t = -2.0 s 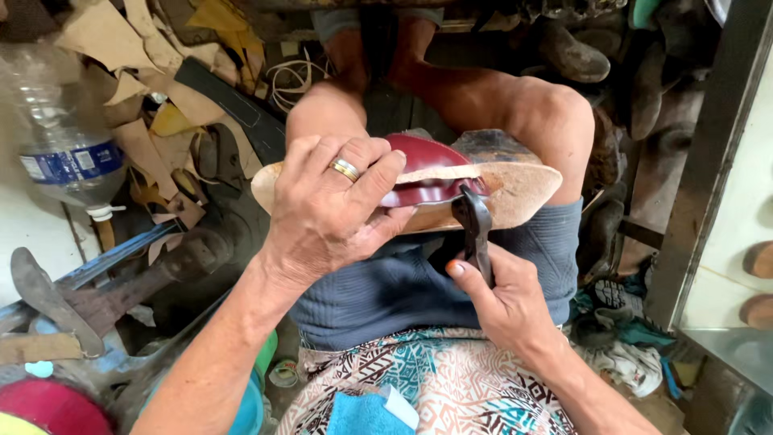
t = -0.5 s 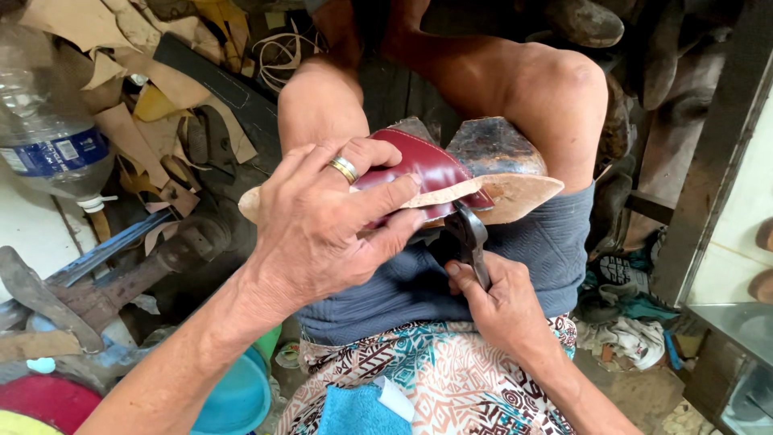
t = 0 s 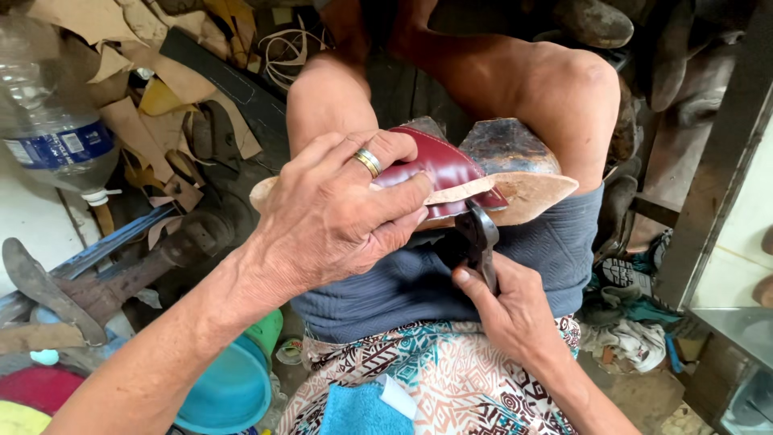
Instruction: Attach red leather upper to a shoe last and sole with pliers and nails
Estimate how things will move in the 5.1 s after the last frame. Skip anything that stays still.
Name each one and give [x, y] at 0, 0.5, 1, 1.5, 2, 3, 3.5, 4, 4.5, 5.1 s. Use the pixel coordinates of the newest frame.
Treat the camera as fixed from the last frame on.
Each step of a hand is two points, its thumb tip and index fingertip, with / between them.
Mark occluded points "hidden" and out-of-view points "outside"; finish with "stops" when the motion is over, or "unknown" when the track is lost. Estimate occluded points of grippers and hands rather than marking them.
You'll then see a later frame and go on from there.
shoe last with red leather upper and sole: [435, 179] [436, 175] [438, 168] [439, 169] [433, 178] [412, 181] [426, 191] [427, 192] [418, 191] [427, 178]
metal lasting pliers: [479, 239] [471, 245] [470, 234] [464, 235] [462, 240] [464, 237] [477, 245] [477, 248] [469, 245] [458, 240]
left hand: [422, 205]/[428, 179] [425, 205]/[429, 178] [422, 184]/[428, 168] [419, 174]/[419, 153] [435, 208]/[410, 161] outside outside outside outside [393, 202]/[411, 199]
right hand: [459, 272]/[489, 295] [454, 281]/[451, 286] [448, 260]/[455, 280] [444, 257]/[443, 273] [443, 267]/[450, 295] [445, 263]/[449, 290] [454, 266]/[454, 284] [454, 267]/[454, 284] [449, 266]/[451, 286] [442, 263]/[451, 286]

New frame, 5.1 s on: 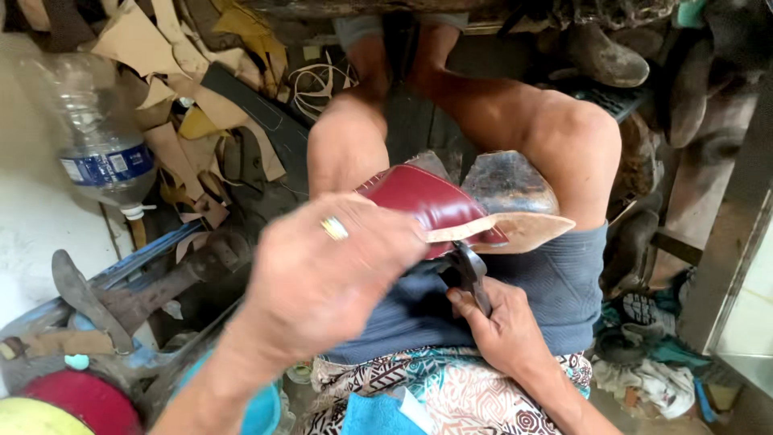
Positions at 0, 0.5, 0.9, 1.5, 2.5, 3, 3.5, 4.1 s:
shoe last with red leather upper and sole: [441, 211] [437, 200] [434, 198] [432, 199] [429, 211] [430, 209] [437, 219] [454, 219]
metal lasting pliers: [470, 273] [465, 267] [466, 268] [468, 268] [483, 264] [599, 307] [493, 264] [477, 266]
left hand: [404, 249]/[421, 246] [447, 236]/[459, 234] [455, 233]/[457, 232] [442, 234]/[458, 225] [446, 236]/[451, 235] [444, 223]/[453, 218] [459, 250]/[454, 233] [446, 235]/[458, 184]
right hand: [453, 295]/[461, 318] [453, 293]/[463, 315] [451, 292]/[463, 315] [451, 292]/[461, 314] [466, 304]/[498, 332] [528, 337]/[584, 365] [469, 302]/[493, 327] [463, 301]/[503, 332]

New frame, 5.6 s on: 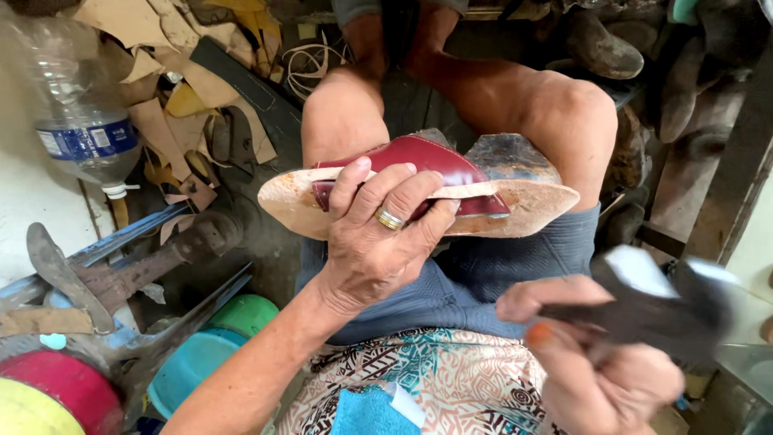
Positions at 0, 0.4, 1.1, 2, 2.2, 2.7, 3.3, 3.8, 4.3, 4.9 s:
shoe last with red leather upper and sole: [429, 181] [433, 175] [441, 187] [426, 198] [412, 214] [414, 202] [414, 192] [427, 167] [424, 179] [438, 196]
metal lasting pliers: [640, 308] [626, 285] [620, 254] [575, 251] [485, 277] [411, 251] [418, 242] [423, 227] [424, 237] [418, 266]
left hand: [440, 211]/[453, 203] [437, 207]/[451, 202] [451, 210]/[441, 209] [406, 236]/[418, 229] [350, 252]/[336, 212] [341, 223]/[326, 174] [353, 225]/[341, 170] [350, 207]/[346, 143] [357, 209]/[344, 160] [335, 249]/[362, 180]
right hand: [538, 330]/[549, 368] [525, 309]/[537, 338] [531, 293]/[515, 305] [524, 305]/[511, 321] [464, 334]/[460, 340] [397, 303]/[404, 314] [401, 273]/[440, 295] [417, 244]/[416, 253] [414, 255]/[420, 265] [400, 284]/[421, 301]

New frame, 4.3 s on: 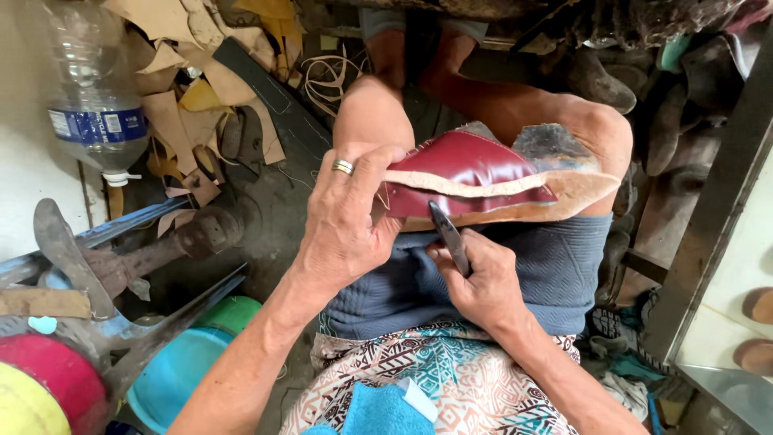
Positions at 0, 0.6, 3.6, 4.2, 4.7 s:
shoe last with red leather upper and sole: [469, 176] [469, 197] [457, 215] [461, 195] [471, 187]
metal lasting pliers: [448, 237] [439, 265] [438, 280] [438, 260] [432, 254]
left hand: [400, 201]/[397, 153] [375, 237]/[411, 173] unknown
right hand: [438, 253]/[443, 264] [421, 281]/[440, 299] [422, 287]/[428, 290] [419, 275]/[440, 290] [414, 272]/[443, 289]

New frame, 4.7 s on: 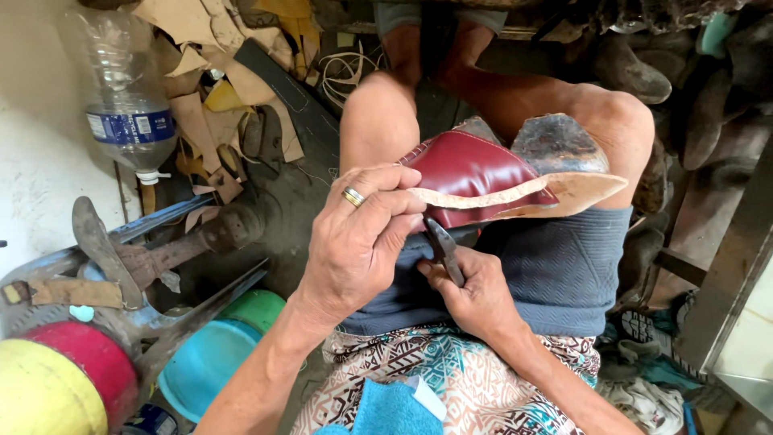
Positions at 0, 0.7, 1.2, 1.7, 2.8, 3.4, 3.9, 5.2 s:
shoe last with red leather upper and sole: [481, 179] [483, 176] [479, 186] [475, 193] [473, 204] [461, 200] [472, 201] [475, 192]
metal lasting pliers: [443, 249] [442, 247] [447, 257] [466, 259] [472, 233] [566, 241] [615, 299] [652, 246]
left hand: [413, 207]/[418, 204] [421, 205]/[426, 205] [420, 209]/[425, 196] [417, 206]/[419, 196] [411, 199]/[417, 191] [400, 209]/[398, 153] [397, 204]/[398, 143] [599, 204]/[588, 127]
right hand: [425, 267]/[455, 284] [425, 266]/[453, 285] [439, 291]/[443, 301] [455, 297]/[464, 307] [455, 270]/[480, 296] [493, 303]/[498, 323] [484, 293]/[518, 338] [594, 263]/[573, 281]

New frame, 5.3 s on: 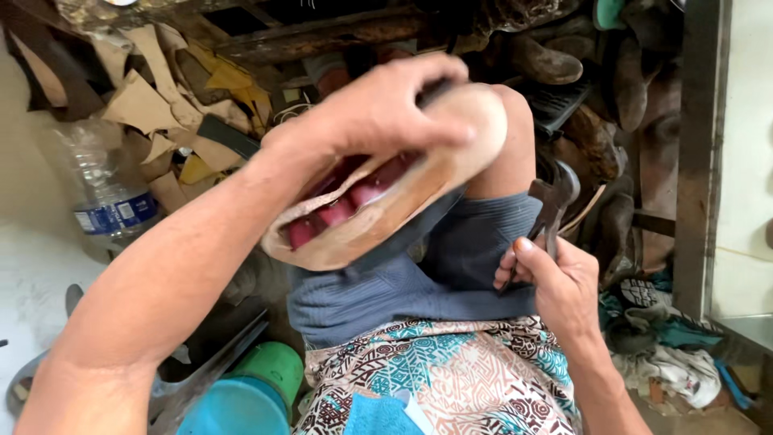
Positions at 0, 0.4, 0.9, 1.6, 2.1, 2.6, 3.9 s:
shoe last with red leather upper and sole: [384, 184] [382, 114] [387, 185] [392, 175] [399, 172] [389, 180] [430, 203]
metal lasting pliers: [552, 208] [563, 197] [538, 149] [535, 125] [532, 41] [425, 64] [541, 247]
left hand: [472, 135]/[469, 79] [292, 54]/[310, 37] [277, 191]/[277, 160] [306, 199]/[300, 167] [355, 178]/[351, 165] [344, 176]/[339, 172] [358, 211]/[342, 212]
right hand: [509, 242]/[501, 265] [511, 240]/[510, 268] [496, 195]/[504, 221] [499, 167]/[505, 193] [472, 103]/[491, 91] [450, 118]/[439, 110] [541, 303]/[506, 305]

